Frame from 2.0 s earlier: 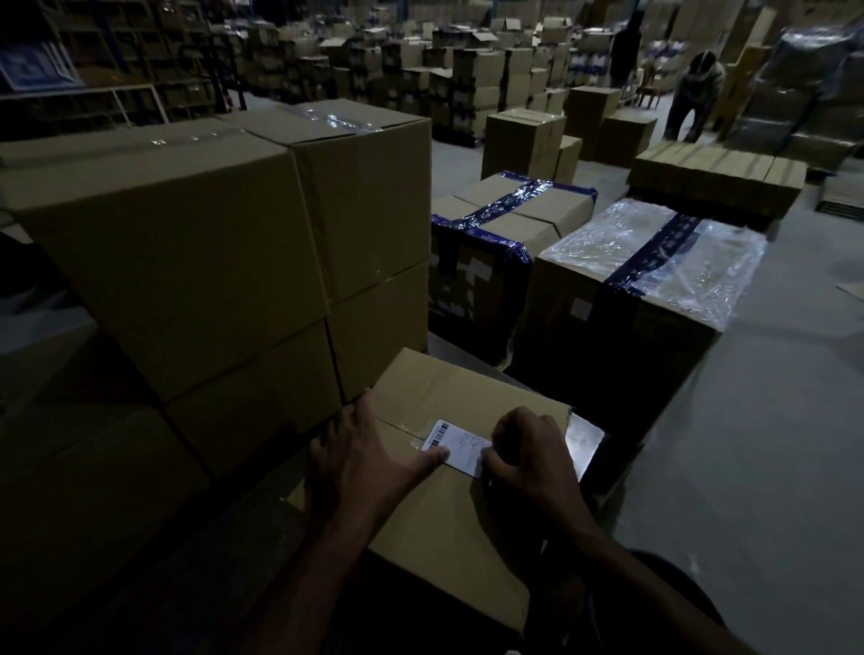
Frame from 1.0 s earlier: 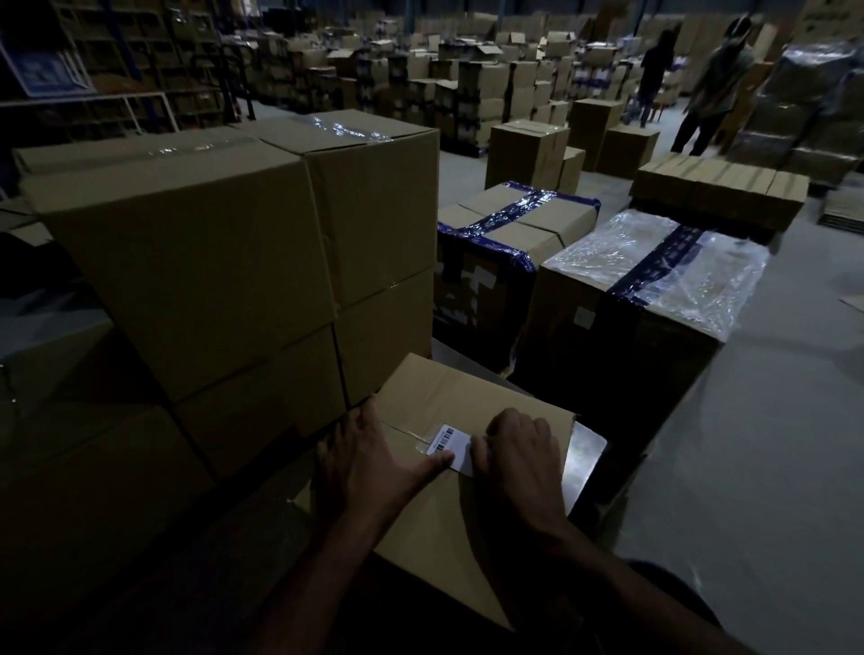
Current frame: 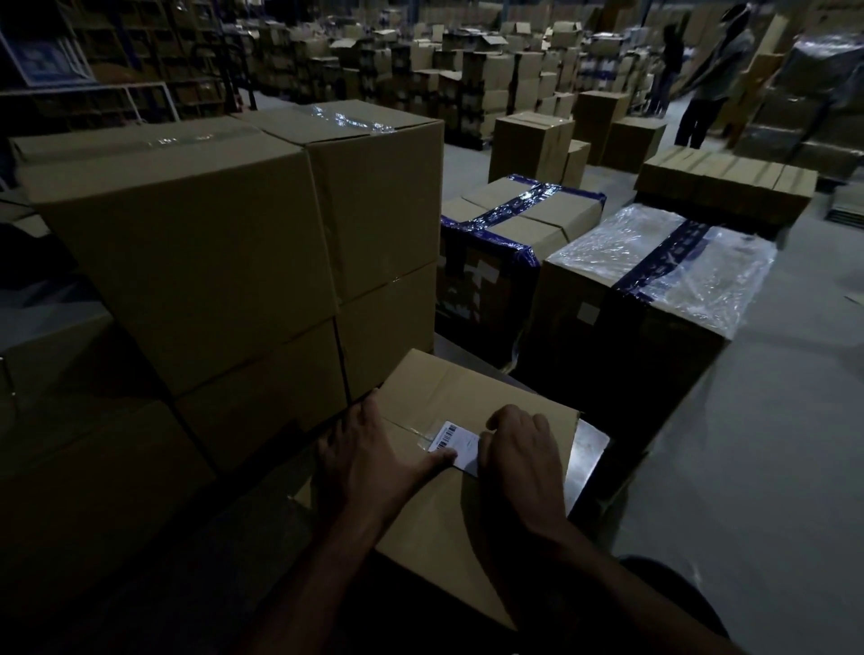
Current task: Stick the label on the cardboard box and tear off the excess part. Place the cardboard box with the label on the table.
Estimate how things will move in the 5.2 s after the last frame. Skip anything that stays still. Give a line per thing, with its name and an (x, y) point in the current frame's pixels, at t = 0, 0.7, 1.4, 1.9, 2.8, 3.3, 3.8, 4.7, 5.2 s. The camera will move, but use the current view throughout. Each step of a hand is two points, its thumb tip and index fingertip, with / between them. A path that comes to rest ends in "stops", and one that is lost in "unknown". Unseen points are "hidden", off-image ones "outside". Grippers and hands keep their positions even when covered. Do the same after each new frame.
brown cardboard box: (447, 489) (449, 490) (448, 491) (449, 493) (440, 498) (440, 498) (439, 497) (453, 497) (514, 503)
white barcode label: (456, 447) (463, 450) (462, 450) (464, 449) (460, 457) (459, 457) (456, 451) (639, 502) (759, 637)
left hand: (456, 450)/(370, 384) (456, 448)/(368, 384) (456, 449)/(367, 384) (425, 470)/(352, 409) (447, 470)/(381, 404) (447, 472)/(385, 409) (441, 455)/(388, 411) (637, 468)/(623, 440) (747, 637)/(717, 600)
right hand: (488, 446)/(491, 438) (494, 457)/(500, 438) (497, 451)/(496, 432) (517, 438)/(514, 432) (489, 441)/(488, 439) (494, 458)/(501, 439) (468, 430)/(475, 412) (665, 508)/(660, 496) outside/(769, 650)

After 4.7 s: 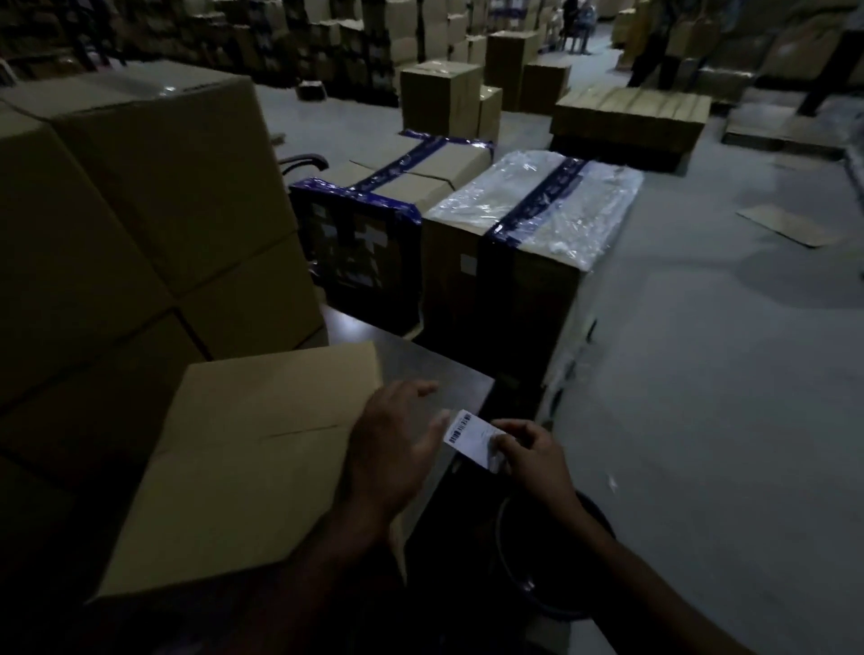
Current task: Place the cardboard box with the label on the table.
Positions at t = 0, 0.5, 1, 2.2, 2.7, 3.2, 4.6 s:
brown cardboard box: (257, 473) (327, 466) (327, 466) outside outside outside outside
white barcode label: (475, 439) (603, 531) hidden hidden hidden hidden hidden
left hand: (445, 410)/(437, 386) (587, 534)/(570, 508) (563, 471)/(548, 454) outside unknown
right hand: (498, 440)/(492, 430) (618, 546)/(609, 540) (560, 493)/(565, 497) (285, 550)/(286, 548) unknown

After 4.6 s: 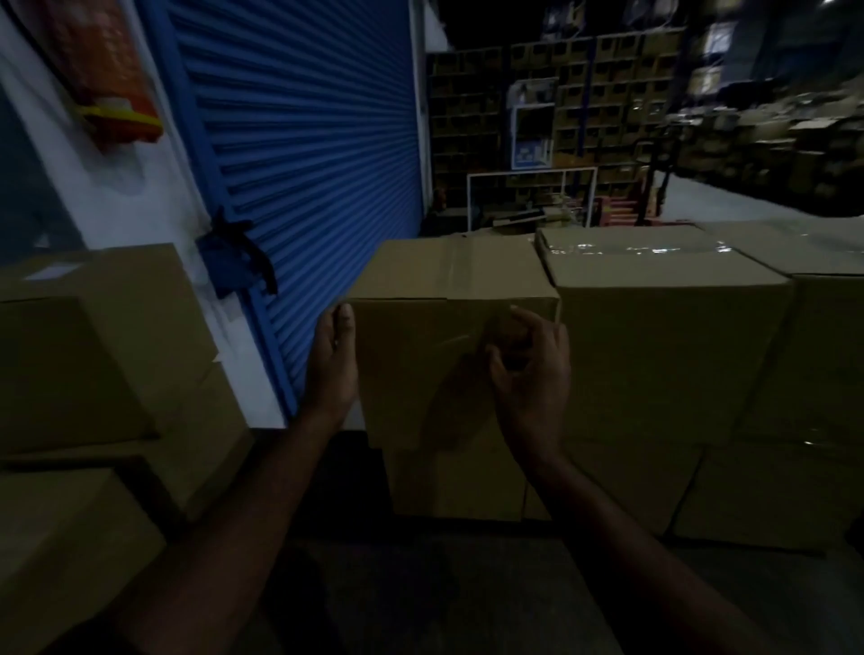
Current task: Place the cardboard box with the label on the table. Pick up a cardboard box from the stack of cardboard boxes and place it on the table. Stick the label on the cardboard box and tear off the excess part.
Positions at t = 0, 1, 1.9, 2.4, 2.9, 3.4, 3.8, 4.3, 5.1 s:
brown cardboard box: (61, 560) outside (83, 641) outside outside outside outside outside outside
left hand: (342, 311)/(342, 292) outside outside outside/(194, 639) outside/(463, 600) outside/(589, 536) outside/(594, 540) outside/(592, 540) outside/(593, 538)
right hand: (491, 349)/(513, 311) outside outside/(93, 582) outside outside outside outside outside outside

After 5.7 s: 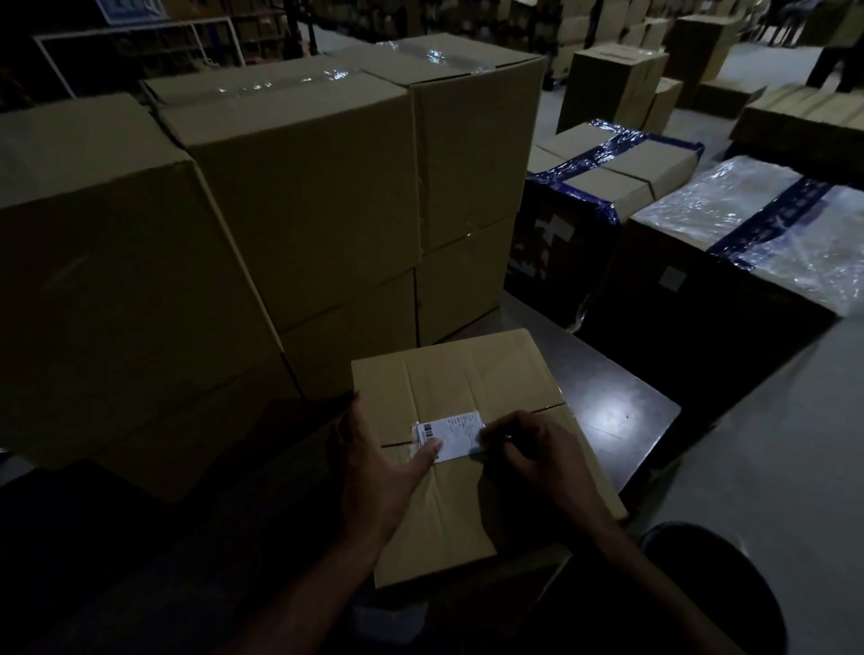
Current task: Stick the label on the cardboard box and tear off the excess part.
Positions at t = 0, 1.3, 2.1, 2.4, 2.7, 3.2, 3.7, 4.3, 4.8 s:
brown cardboard box: (468, 462) (472, 458) (540, 441) stops
white barcode label: (451, 436) (457, 429) (519, 415) stops
left hand: (439, 445)/(356, 390) (443, 436)/(357, 360) (507, 420)/(444, 347) stops
right hand: (491, 443)/(486, 431) (519, 455)/(518, 441) (578, 399)/(569, 404) (578, 405)/(570, 410) (576, 403)/(569, 410) (572, 400)/(564, 403) (560, 389)/(554, 392) stops

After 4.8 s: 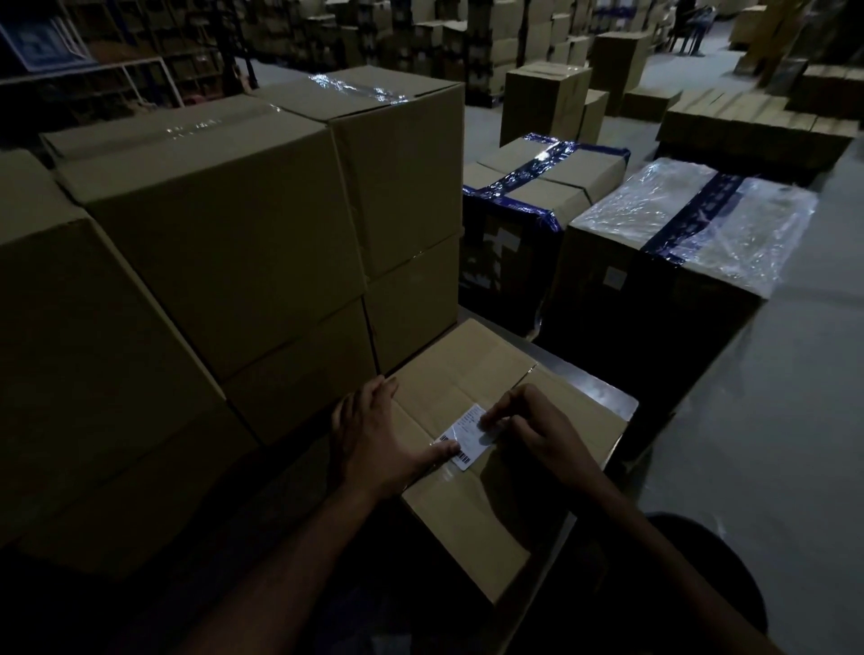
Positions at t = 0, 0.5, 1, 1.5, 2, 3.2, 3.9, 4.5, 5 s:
brown cardboard box: (497, 459) (497, 460) (487, 453) (483, 449) (482, 449) (496, 459) (477, 458) (484, 453) (484, 454)
white barcode label: (468, 436) (471, 435) (486, 437) (483, 435) (483, 434) (504, 444) (495, 427) (486, 421) (488, 423)
left hand: (456, 442)/(392, 375) (458, 442)/(391, 376) (455, 439)/(384, 413) (484, 455)/(402, 380) (484, 454)/(403, 379) (481, 479)/(400, 416) (446, 443)/(380, 396) (487, 425)/(418, 369) (485, 424)/(419, 371)
right hand: (508, 410)/(498, 408) (519, 434)/(525, 419) (530, 422)/(527, 403) (507, 420)/(503, 415) (509, 421)/(503, 413) (532, 438)/(533, 413) (532, 410)/(524, 406) (497, 411)/(492, 396) (502, 414)/(495, 407)

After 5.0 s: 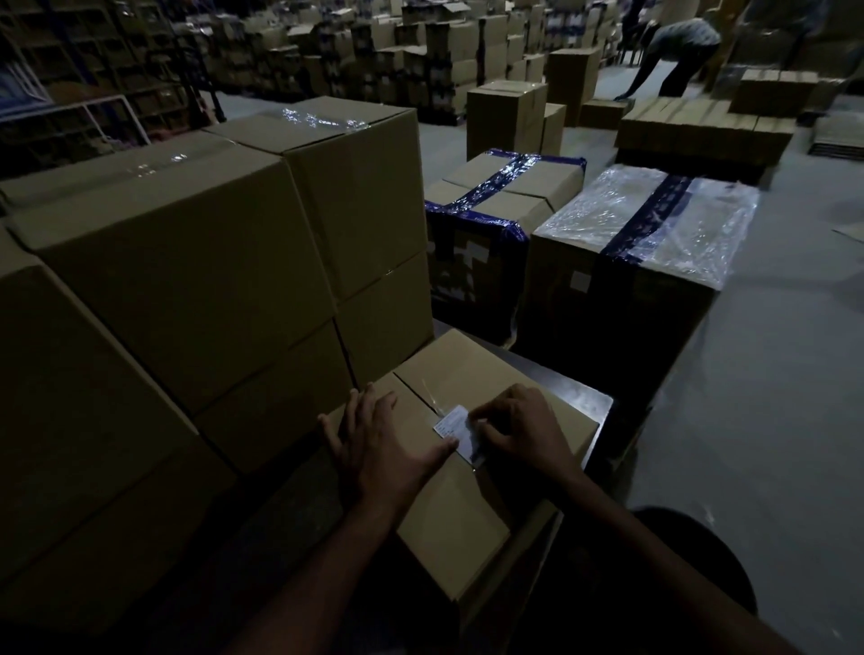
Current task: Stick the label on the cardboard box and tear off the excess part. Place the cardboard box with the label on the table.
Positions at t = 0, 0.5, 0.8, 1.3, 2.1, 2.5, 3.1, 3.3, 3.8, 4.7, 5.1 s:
brown cardboard box: (459, 465) (461, 466) (461, 466) (459, 466) (453, 467) (455, 463) (455, 465) (455, 465) (455, 462) (443, 463) (436, 464)
white barcode label: (460, 434) (464, 436) (466, 436) (466, 437) (462, 437) (463, 436) (465, 436) (465, 437) (462, 437) (478, 434) (598, 493)
left hand: (456, 434)/(391, 388) (459, 436)/(392, 391) (457, 437)/(392, 391) (457, 437)/(390, 393) (436, 442)/(355, 410) (447, 443)/(367, 404) (451, 442)/(367, 401) (450, 443)/(367, 403) (447, 440)/(367, 403) (394, 409)/(379, 392) (511, 441)/(506, 424)
right hand: (473, 423)/(467, 417) (484, 431)/(481, 426) (501, 432)/(492, 430) (502, 439)/(499, 436) (483, 426)/(481, 418) (492, 422)/(503, 422) (501, 420)/(501, 418) (502, 418)/(500, 421) (488, 421)/(500, 420) (500, 432)/(499, 414) (610, 510)/(613, 489)

